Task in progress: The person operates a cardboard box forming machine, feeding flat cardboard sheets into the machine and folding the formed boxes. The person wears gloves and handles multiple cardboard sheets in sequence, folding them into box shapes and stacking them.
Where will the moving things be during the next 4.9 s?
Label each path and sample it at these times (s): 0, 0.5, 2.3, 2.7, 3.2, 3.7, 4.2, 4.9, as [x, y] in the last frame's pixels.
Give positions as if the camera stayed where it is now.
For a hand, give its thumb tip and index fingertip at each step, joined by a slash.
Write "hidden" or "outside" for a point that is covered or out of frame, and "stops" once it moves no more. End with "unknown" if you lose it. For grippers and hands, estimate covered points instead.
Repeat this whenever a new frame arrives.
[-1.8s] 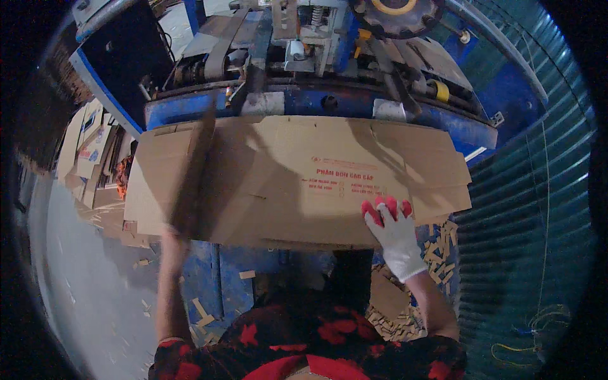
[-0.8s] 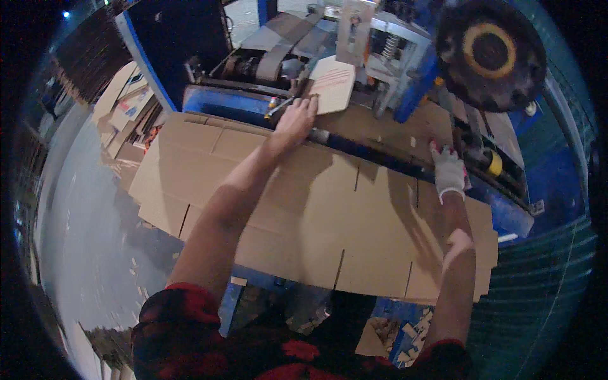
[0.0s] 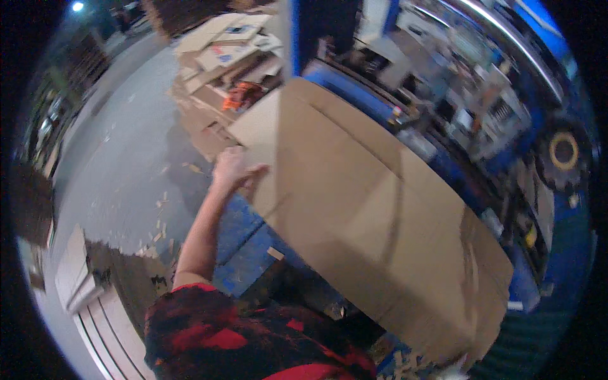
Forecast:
printed cardboard box blank: [366, 214] [376, 211] [444, 219] [462, 174] [462, 155] [454, 92] hidden hidden
printed cardboard box blank: hidden hidden [385, 220] [385, 220] [385, 220] [385, 220] [380, 242] [409, 223]
left hand: [268, 168]/[247, 154] [278, 162]/[265, 145] [377, 193]/[402, 176] [413, 143]/[433, 133] [399, 150]/[417, 132] [411, 159]/[423, 143] [259, 172]/[250, 153] [349, 211]/[380, 199]
right hand: [482, 316]/[499, 310] [475, 267]/[477, 264] [452, 280]/[452, 266] [480, 225]/[479, 209] [484, 251]/[494, 237] [484, 217]/[495, 207] [466, 344]/[487, 356] [441, 290]/[444, 282]

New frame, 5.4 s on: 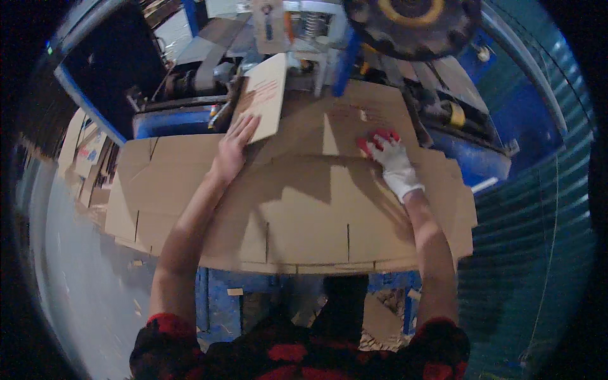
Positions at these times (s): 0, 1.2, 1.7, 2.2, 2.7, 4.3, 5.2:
printed cardboard box blank: [290, 204] [300, 221] [299, 228] [296, 214] [318, 135] hidden hidden
printed cardboard box blank: hidden hidden hidden [164, 206] [164, 206] [280, 237] [314, 106]
left hand: [249, 143]/[257, 116] [129, 214]/[117, 209] [132, 230]/[135, 224] [213, 258]/[206, 231] [256, 161]/[269, 138] [196, 253]/[192, 232] [253, 119]/[259, 93]
right hand: [383, 161]/[370, 143] [429, 285]/[433, 274] [497, 263]/[497, 256] [374, 265]/[361, 245] [382, 175]/[364, 155] [390, 281]/[387, 260] [400, 135]/[393, 115]

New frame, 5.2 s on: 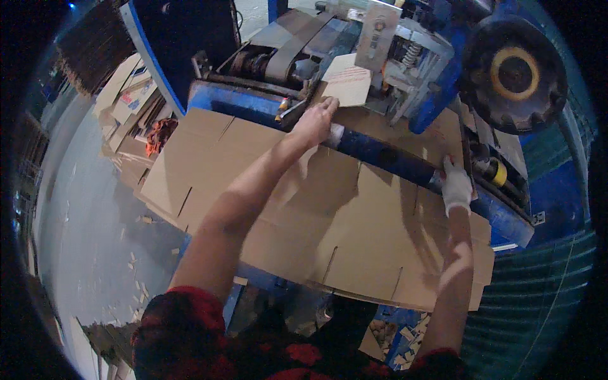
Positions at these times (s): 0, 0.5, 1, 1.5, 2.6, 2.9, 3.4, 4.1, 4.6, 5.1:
printed cardboard box blank: [318, 209] [319, 222] [339, 234] [331, 219] [372, 168] [373, 156] [385, 129] hidden hidden hidden
printed cardboard box blank: hidden hidden hidden hidden [347, 232] [347, 232] [347, 232] [314, 223] [348, 266] [340, 320]
left hand: [320, 123]/[333, 100] [173, 198]/[153, 179] [161, 181]/[154, 172] [160, 181]/[152, 174] [291, 183]/[310, 159] [305, 167]/[320, 144] [321, 123]/[336, 101] [175, 190]/[160, 179] [160, 186]/[149, 177] [151, 186]/[144, 180]
right hand: [449, 181]/[449, 160] [442, 303]/[468, 293] [447, 329]/[463, 327] [438, 306]/[446, 298] [431, 232]/[430, 210] [439, 209]/[434, 188] [443, 174]/[446, 155] [443, 270]/[462, 253] [440, 327]/[447, 322] [450, 323]/[463, 314]

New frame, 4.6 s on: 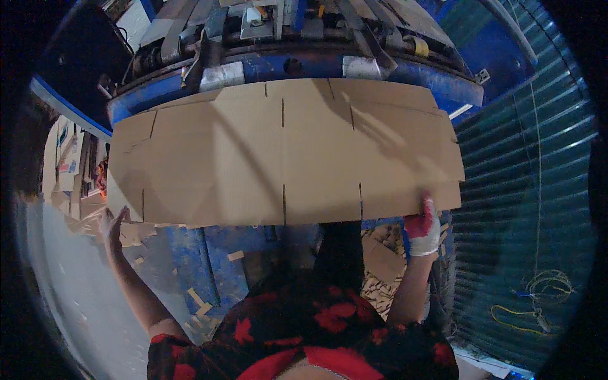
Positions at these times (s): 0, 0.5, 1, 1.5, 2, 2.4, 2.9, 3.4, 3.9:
printed cardboard box blank: [285, 159] [266, 179] [281, 125] [272, 125] [276, 117] [276, 132] [271, 140] [280, 151] [273, 121]
small cardboard scrap strip: hidden hidden hidden hidden [279, 111] [292, 121] hidden hidden hidden
left hand: [123, 211]/[111, 210] [110, 204]/[103, 205] [208, 166]/[207, 130] [273, 136]/[261, 98] [275, 129]/[263, 101] [273, 132]/[278, 119] [171, 244]/[174, 244] [132, 208]/[132, 205] [135, 198]/[131, 194]
right hand: [430, 197]/[434, 191] [434, 186]/[443, 173] [380, 154]/[361, 133] [386, 149]/[366, 129] [392, 148]/[368, 128] [393, 146]/[368, 125] [397, 148]/[372, 125] [394, 148]/[372, 125] [384, 143]/[368, 126]

